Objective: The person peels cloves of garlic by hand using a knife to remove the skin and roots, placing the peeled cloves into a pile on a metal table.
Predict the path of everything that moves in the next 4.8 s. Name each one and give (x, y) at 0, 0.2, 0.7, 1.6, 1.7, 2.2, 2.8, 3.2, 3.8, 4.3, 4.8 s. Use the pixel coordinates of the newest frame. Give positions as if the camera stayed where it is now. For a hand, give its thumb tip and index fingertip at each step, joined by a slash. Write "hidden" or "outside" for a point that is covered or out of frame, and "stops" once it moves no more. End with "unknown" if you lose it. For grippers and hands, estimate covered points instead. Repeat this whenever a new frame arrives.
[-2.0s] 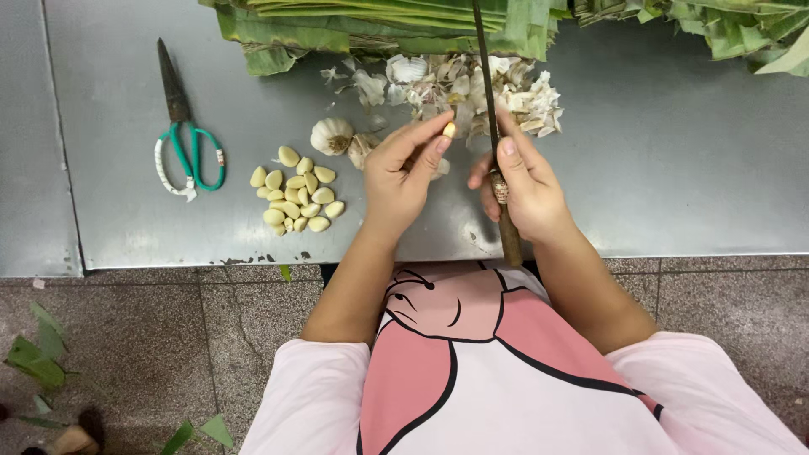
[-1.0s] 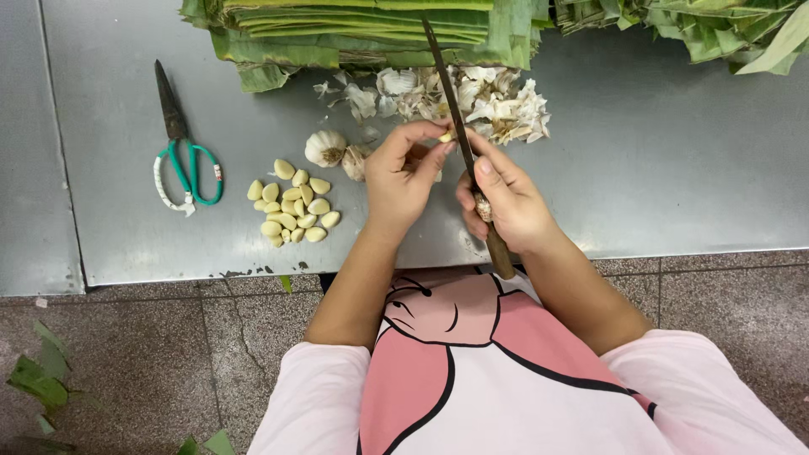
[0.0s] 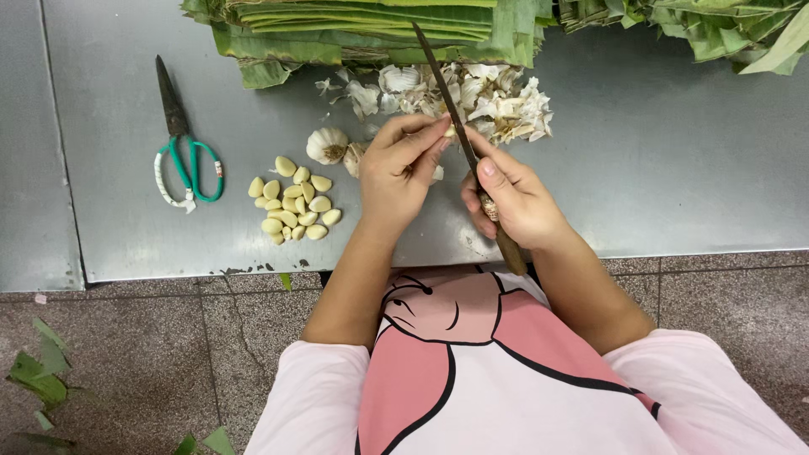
long knife with wooden handle: (469, 152) (474, 150) (492, 134) (485, 136) (469, 145) (501, 128) (504, 128) (482, 143) (502, 125) (483, 135) (574, 158)
small garlic clove: (450, 131) (449, 135) (431, 122) (432, 119) (439, 120) (434, 148) hidden hidden hidden hidden hidden
plump garlic clove: hidden hidden hidden hidden hidden hidden hidden (385, 160) (458, 159) (461, 175) (531, 185)
left hand: (446, 144)/(446, 118) (443, 145)/(445, 119) (424, 130)/(430, 107) (425, 129)/(425, 107) (430, 132)/(432, 112) (426, 160)/(426, 144) (297, 197)/(271, 195) (364, 141)/(365, 116) (458, 173)/(461, 142) (469, 191)/(451, 171) (526, 211)/(516, 201)
right hand: (485, 161)/(461, 129) (499, 153)/(459, 132) (510, 138)/(490, 104) (499, 149)/(478, 115) (485, 162)/(463, 122) (519, 133)/(498, 99) (514, 133)/(500, 94) (479, 165)/(465, 130) (474, 162)/(476, 144) (469, 175)/(466, 163) (535, 194)/(538, 187)

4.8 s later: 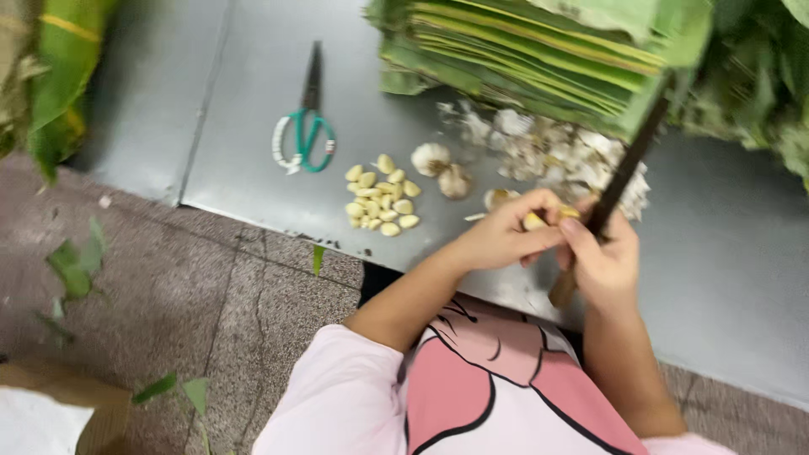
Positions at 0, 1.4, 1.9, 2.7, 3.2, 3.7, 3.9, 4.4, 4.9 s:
long knife with wooden handle: (613, 192) (515, 178) (518, 171) (542, 158) (505, 175) (518, 175) (540, 154) stops
plump garlic clove: (568, 212) (492, 172) (492, 157) (469, 136) (498, 151) (495, 153) (489, 146) (479, 139) (493, 146)
plump garlic clove: (535, 221) (456, 182) (463, 174) (448, 165) hidden hidden hidden (454, 160) (460, 165)
left hand: (560, 236)/(551, 225) (492, 185)/(488, 166) (490, 168)/(489, 146) (473, 151)/(463, 120) (489, 168)/(486, 149) (492, 165)/(492, 140) (491, 157)/(485, 129) (484, 150)/(474, 127) (498, 157)/(488, 131)
right hand: (569, 221)/(573, 215) (528, 195)/(504, 163) (535, 186)/(505, 156) (549, 159)/(543, 119) (505, 193)/(512, 143) (522, 173)/(507, 140) (560, 147)/(524, 152) (546, 161)/(566, 112) (552, 167)/(544, 125)

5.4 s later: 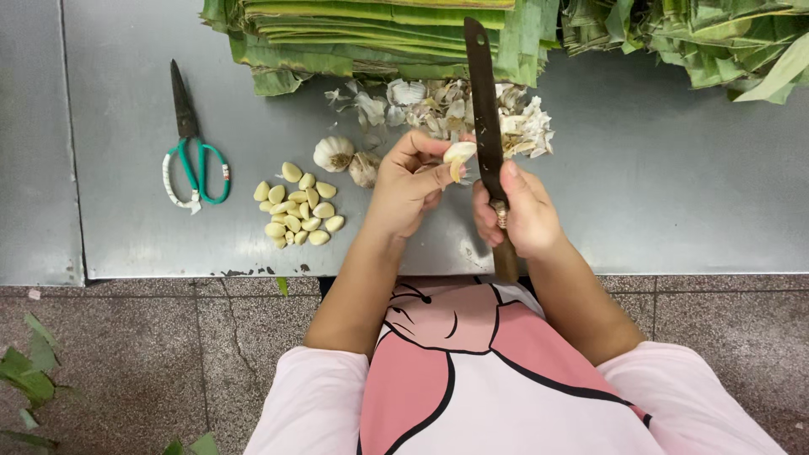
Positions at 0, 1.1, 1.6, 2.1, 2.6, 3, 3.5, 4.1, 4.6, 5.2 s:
long knife with wooden handle: (490, 154) (490, 142) (520, 125) (472, 171) (490, 148) (490, 150) (484, 162) (470, 171) (470, 169) (492, 153)
plump garlic clove: (459, 154) (443, 143) (432, 132) (451, 139) (468, 143) (464, 143) (459, 143) (444, 142) (445, 141) (450, 148)
plump garlic clove: hidden (417, 165) hidden hidden hidden (436, 164) (429, 177) (414, 164) (415, 163) (428, 185)
left hand: (456, 166)/(442, 152) (455, 154)/(438, 134) (427, 140)/(431, 119) (449, 153)/(448, 131) (443, 148)/(457, 131) (454, 157)/(462, 134) (446, 154)/(450, 125) (446, 156)/(444, 127) (447, 153)/(443, 128) (445, 157)/(452, 122)
right hand: (511, 157)/(461, 158) (499, 154)/(481, 119) (527, 136)/(525, 105) (480, 180)/(465, 140) (504, 155)/(482, 125) (508, 162)/(479, 134) (493, 168)/(490, 122) (485, 184)/(465, 142) (484, 184)/(467, 141) (510, 171)/(488, 134)

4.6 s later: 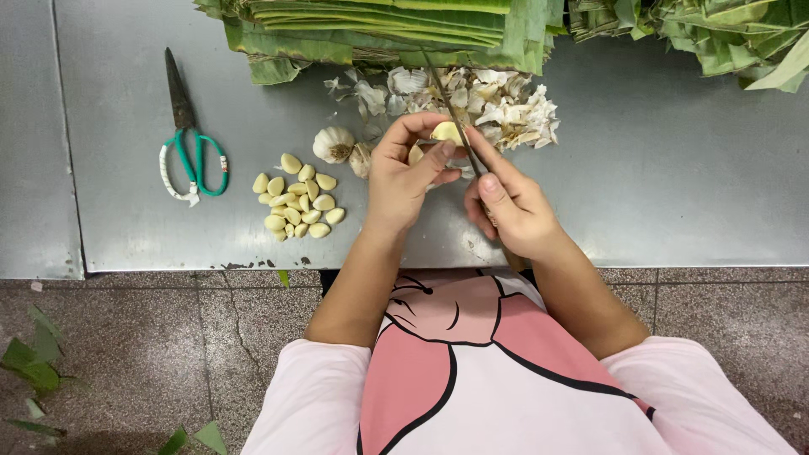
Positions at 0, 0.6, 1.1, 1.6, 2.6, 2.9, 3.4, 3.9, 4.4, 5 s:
long knife with wooden handle: (473, 162) (495, 146) (491, 147) (484, 159) (492, 137) (480, 150) (524, 126) (516, 131) (487, 153) (483, 155)
plump garlic clove: (447, 133) (452, 141) (451, 145) (457, 146) (463, 135) (442, 145) (342, 181) (321, 194) (299, 208) (299, 208)
plump garlic clove: (416, 155) (429, 178) (423, 160) hidden hidden hidden (327, 199) (377, 169) (431, 136) (458, 139)
left hand: (449, 145)/(445, 120) (447, 150)/(454, 114) (453, 154)/(453, 137) (456, 154)/(464, 135) (441, 147)/(425, 116) (460, 158)/(451, 130) (350, 185)/(338, 175) (293, 189)/(258, 164) (433, 152)/(427, 119) (458, 147)/(449, 131)
right hand: (487, 177)/(470, 133) (514, 163)/(491, 126) (503, 159)/(502, 111) (497, 176)/(480, 135) (508, 146)/(487, 117) (495, 168)/(469, 132) (538, 130)/(510, 110) (530, 131)/(522, 93) (501, 169)/(482, 133) (500, 175)/(476, 138)

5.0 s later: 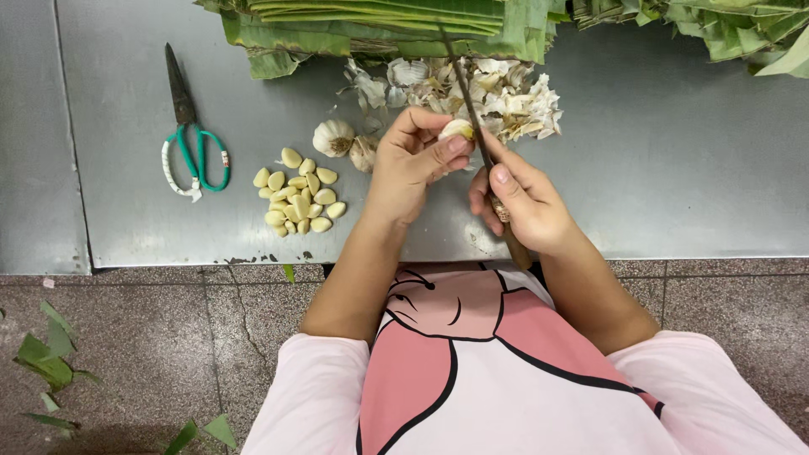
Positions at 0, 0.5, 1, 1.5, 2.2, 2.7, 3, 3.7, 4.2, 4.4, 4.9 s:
long knife with wooden handle: (483, 148) (492, 140) (510, 132) (504, 135) (500, 138) (512, 122) (490, 132) (498, 131) (501, 129) (487, 135) (505, 134)
plump garlic clove: (458, 131) (464, 133) (453, 119) (452, 115) (466, 132) (453, 116) (467, 120) (469, 124) (474, 127) (470, 124) (469, 132)
left hand: (457, 140)/(448, 124) (465, 147)/(453, 133) (451, 127)/(452, 99) (459, 127)/(446, 102) (466, 142)/(460, 124) (444, 126)/(441, 98) (455, 130)/(457, 115) (458, 133)/(453, 120) (461, 138)/(455, 131) (458, 136)/(453, 127) (456, 140)/(464, 111)
right hand: (501, 168)/(477, 130) (512, 164)/(477, 129) (530, 141)/(501, 119) (501, 145)/(514, 89) (503, 143)/(494, 101) (517, 135)/(518, 87) (504, 154)/(477, 116) (520, 158)/(485, 116) (520, 151)/(483, 119) (500, 164)/(490, 113) (538, 142)/(484, 158)

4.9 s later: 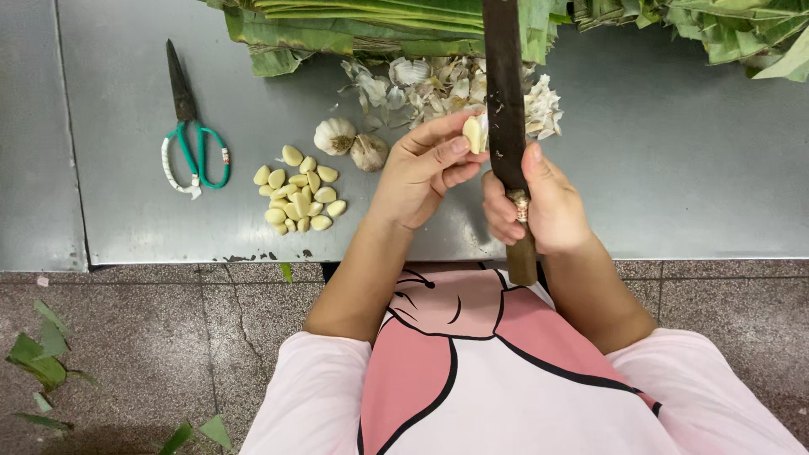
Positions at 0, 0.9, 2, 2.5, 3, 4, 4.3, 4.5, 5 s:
long knife with wooden handle: (508, 136) (511, 123) (482, 152) (453, 170) (465, 168) (459, 175) (474, 152) (492, 145) (465, 160)
plump garlic clove: (473, 134) hidden (336, 172) stops
partly opened garlic bulb: (434, 166) (434, 166) (444, 148) (432, 126) (440, 132) (447, 152) (440, 169) (442, 175) (434, 184)
left hand: (459, 142)/(467, 113) (341, 174)/(335, 155) (435, 168)/(449, 133) (423, 151)/(410, 104) (430, 157)/(429, 111) (436, 182)/(431, 142) (448, 187)/(434, 157) (449, 191)/(446, 171) (441, 160)/(438, 128)
right hand: (541, 144)/(487, 160) (521, 129)/(502, 105) (487, 157)/(472, 136) (475, 193)/(461, 137) (488, 194)/(481, 124) (481, 202)/(475, 131) (501, 187)/(471, 127) (525, 161)/(479, 180) (485, 155)/(442, 177)

